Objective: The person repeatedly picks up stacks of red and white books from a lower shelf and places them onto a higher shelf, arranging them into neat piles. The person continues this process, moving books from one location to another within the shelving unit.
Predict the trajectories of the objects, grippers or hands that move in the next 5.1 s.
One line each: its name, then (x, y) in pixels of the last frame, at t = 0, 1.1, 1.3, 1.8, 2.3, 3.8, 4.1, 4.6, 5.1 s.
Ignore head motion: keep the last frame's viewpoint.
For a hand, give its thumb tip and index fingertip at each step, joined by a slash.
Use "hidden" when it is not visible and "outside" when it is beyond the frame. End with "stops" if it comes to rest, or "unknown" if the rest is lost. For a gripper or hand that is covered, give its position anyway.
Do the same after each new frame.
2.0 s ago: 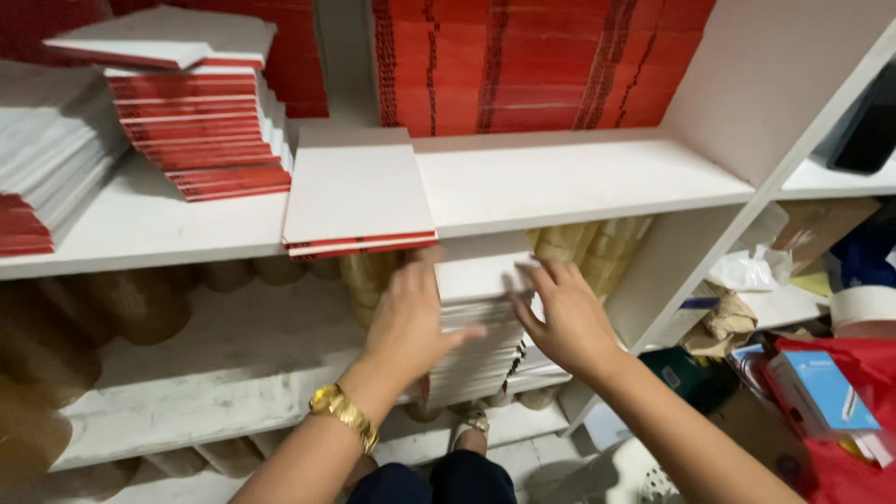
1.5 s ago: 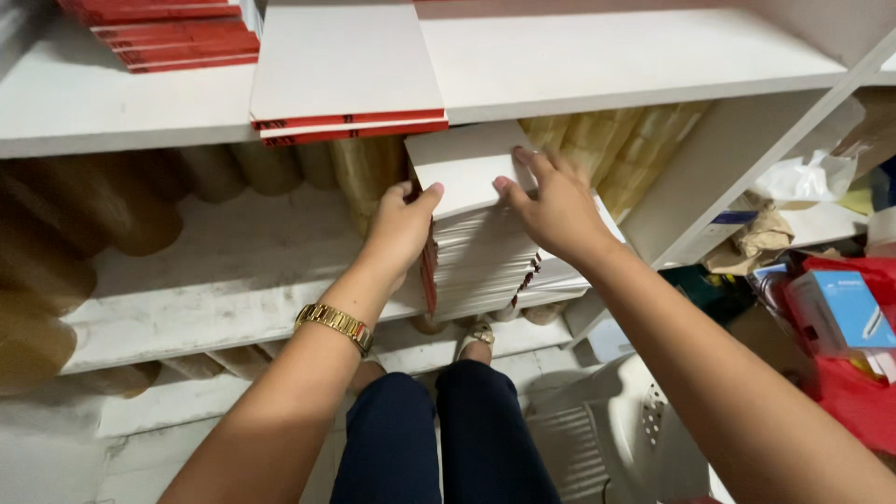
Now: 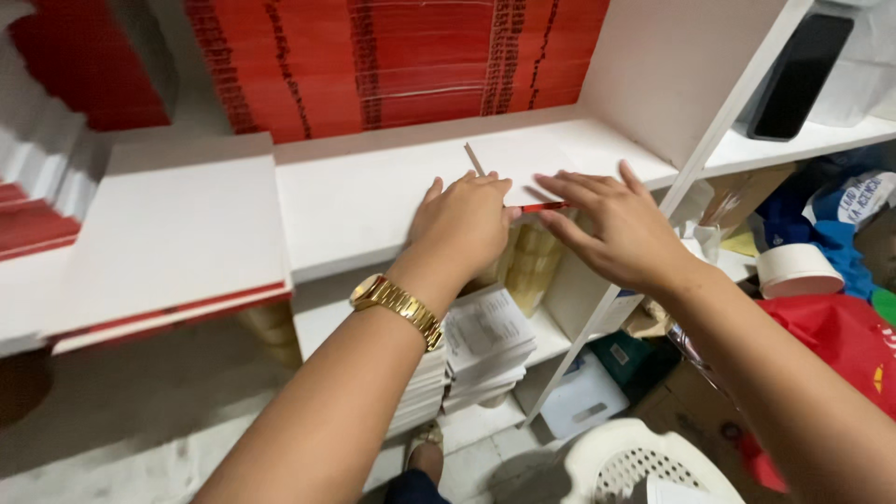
small white book with red spine: (525, 171) (563, 140) (564, 142) (567, 137) (567, 137) (567, 137) (567, 137) hidden hidden
small white book with red spine: (328, 314) (328, 314) (328, 314) (326, 314) (325, 315) (410, 339) (575, 137) (588, 121) (583, 122)
left hand: (510, 209)/(507, 183) (559, 173)/(553, 128) (549, 177)/(541, 149) (473, 273)/(482, 252) (259, 374)/(300, 320) (404, 301)/(425, 270) (510, 133)/(575, 78) (578, 148)/(585, 146) (579, 142)/(554, 101)
right hand: (538, 216)/(533, 179) (607, 168)/(597, 151) (603, 166)/(596, 142) (517, 308)/(551, 230) (363, 371)/(348, 302) (476, 298)/(450, 277) (621, 92)/(593, 77) (643, 157)/(629, 142) (624, 152)/(619, 134)

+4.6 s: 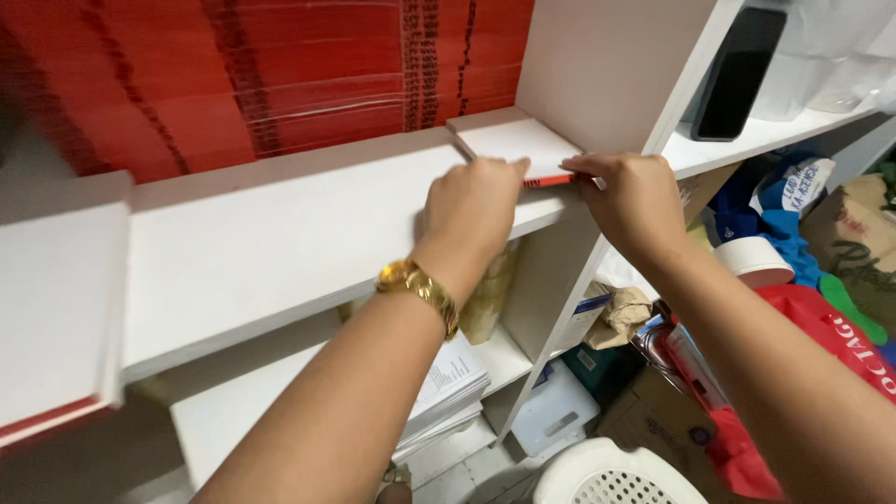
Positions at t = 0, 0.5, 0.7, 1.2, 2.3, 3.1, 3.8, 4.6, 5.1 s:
small white book with red spine: (245, 410) (245, 410) (245, 410) (245, 410) (241, 425) (331, 401) (520, 128) (522, 121) (520, 120)
left hand: (511, 174)/(520, 169) (512, 167)/(483, 121) (515, 167)/(477, 152) (460, 187)/(466, 150) (153, 497)/(166, 422) (315, 420)/(332, 370) (497, 168)/(521, 170) (496, 170)/(486, 116) (495, 171)/(491, 88)
right hand: (584, 178)/(567, 162) (564, 171)/(557, 151) (569, 167)/(556, 147) (596, 169)/(591, 117) (206, 489)/(217, 400) (428, 362)/(393, 344) (580, 171)/(562, 152) (576, 173)/(579, 141) (573, 171)/(573, 147)

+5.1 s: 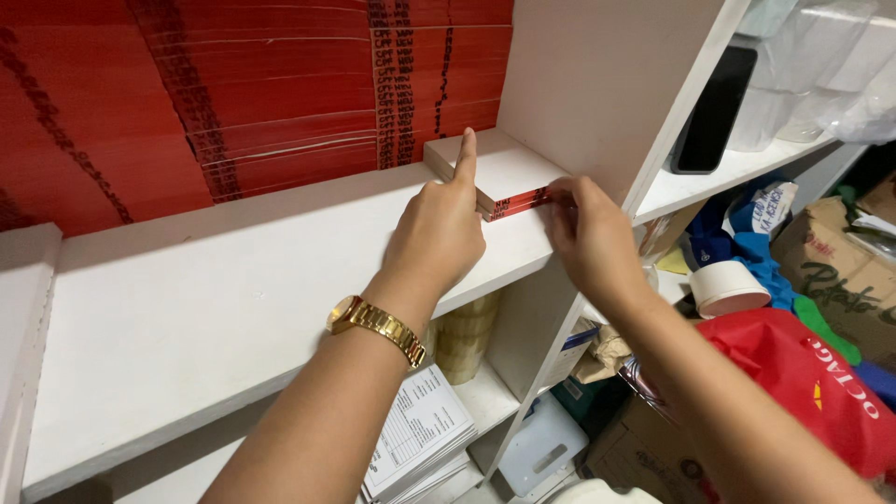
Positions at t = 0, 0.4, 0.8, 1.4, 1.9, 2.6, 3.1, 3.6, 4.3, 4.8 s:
small white book with red spine: (497, 168) (496, 168) (496, 171) (495, 170) (480, 194) (480, 194) (480, 194) (480, 194) hidden hidden
small white book with red spine: hidden hidden hidden hidden hidden outside outside outside (490, 158) (495, 165)
left hand: (472, 222)/(466, 135) (471, 223)/(470, 137) (499, 234)/(478, 150) (491, 223)/(478, 186) (418, 326)/(418, 291) outside outside/(161, 503) outside (473, 195)/(495, 173) (474, 209)/(484, 186)
right hand: (553, 215)/(552, 190) (556, 219)/(563, 177) (553, 219)/(561, 175) (559, 221)/(562, 185) (514, 302)/(539, 277) outside/(138, 500) outside outside (565, 175)/(544, 153) (545, 204)/(546, 187)

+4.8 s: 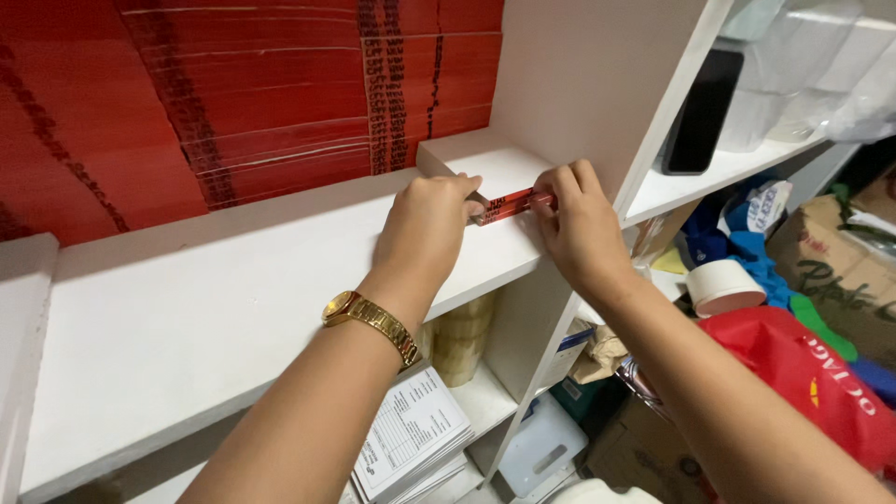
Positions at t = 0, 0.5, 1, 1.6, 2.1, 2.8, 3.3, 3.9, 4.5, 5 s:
small white book with red spine: (171, 498) (171, 498) (171, 498) (171, 498) (171, 498) outside outside outside (445, 94) (489, 160)
left hand: (471, 211)/(480, 188) (465, 226)/(448, 177) (475, 230)/(454, 154) (476, 230)/(454, 146) (469, 230)/(443, 160) outside/(201, 497) outside/(95, 501) outside (452, 188)/(452, 136) (486, 212)/(488, 192)
right hand: (539, 206)/(540, 188) (541, 213)/(545, 201) (548, 221)/(555, 184) (547, 227)/(553, 169) (551, 225)/(558, 171) (303, 491)/(281, 460) outside outside/(250, 499) (549, 117)/(508, 108) (556, 216)/(553, 171)

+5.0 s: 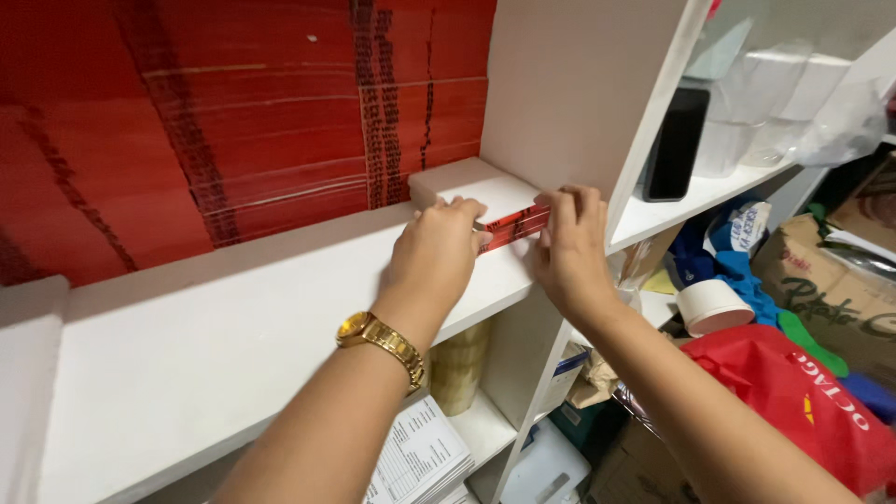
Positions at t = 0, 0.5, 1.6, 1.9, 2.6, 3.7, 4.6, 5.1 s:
small white book with red spine: hidden hidden outside outside (232, 503) (433, 246) (471, 184) (474, 182)
left hand: (478, 240)/(479, 220) (489, 263)/(469, 212) (481, 258)/(430, 194) (444, 320)/(416, 278) outside (343, 284)/(365, 250) (495, 257)/(467, 200) (488, 250)/(460, 202)
right hand: (545, 242)/(540, 199) (538, 243)/(525, 198) (543, 245)/(543, 221) (552, 263)/(554, 247) outside (508, 199)/(471, 186) (539, 240)/(521, 181) (534, 237)/(505, 189)

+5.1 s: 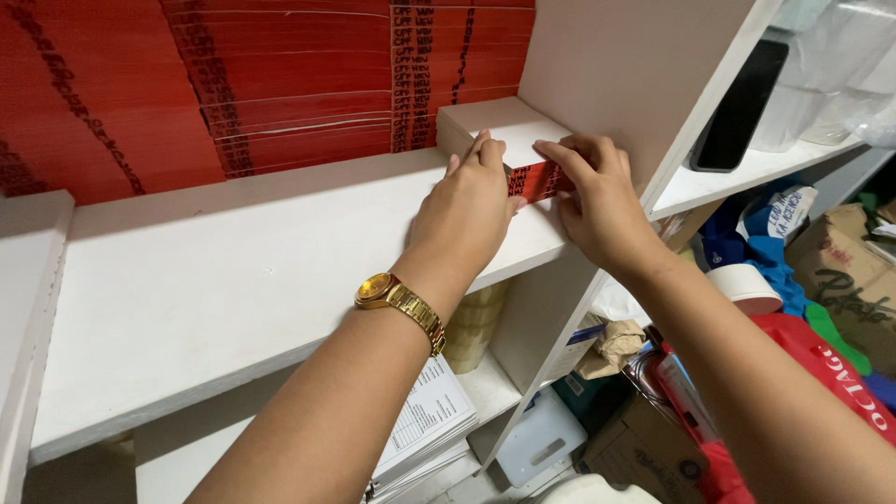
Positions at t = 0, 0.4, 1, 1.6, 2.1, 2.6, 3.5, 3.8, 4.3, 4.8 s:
small white book with red spine: hidden hidden (205, 483) (205, 483) (199, 502) outside (527, 148) (519, 120) stops
left hand: (519, 207)/(493, 153) (517, 194)/(490, 159) (510, 228)/(450, 138) outside/(198, 466) outside/(94, 475) outside (523, 186)/(516, 159) (511, 172)/(506, 139) (504, 203)/(491, 138) (502, 199)/(456, 126)
right hand: (567, 199)/(543, 143) (563, 203)/(541, 144) (588, 200)/(607, 140) (240, 486)/(254, 433) outside/(214, 454) outside (586, 184)/(567, 158) (569, 209)/(583, 153) (566, 203)/(568, 141) (573, 194)/(598, 146)

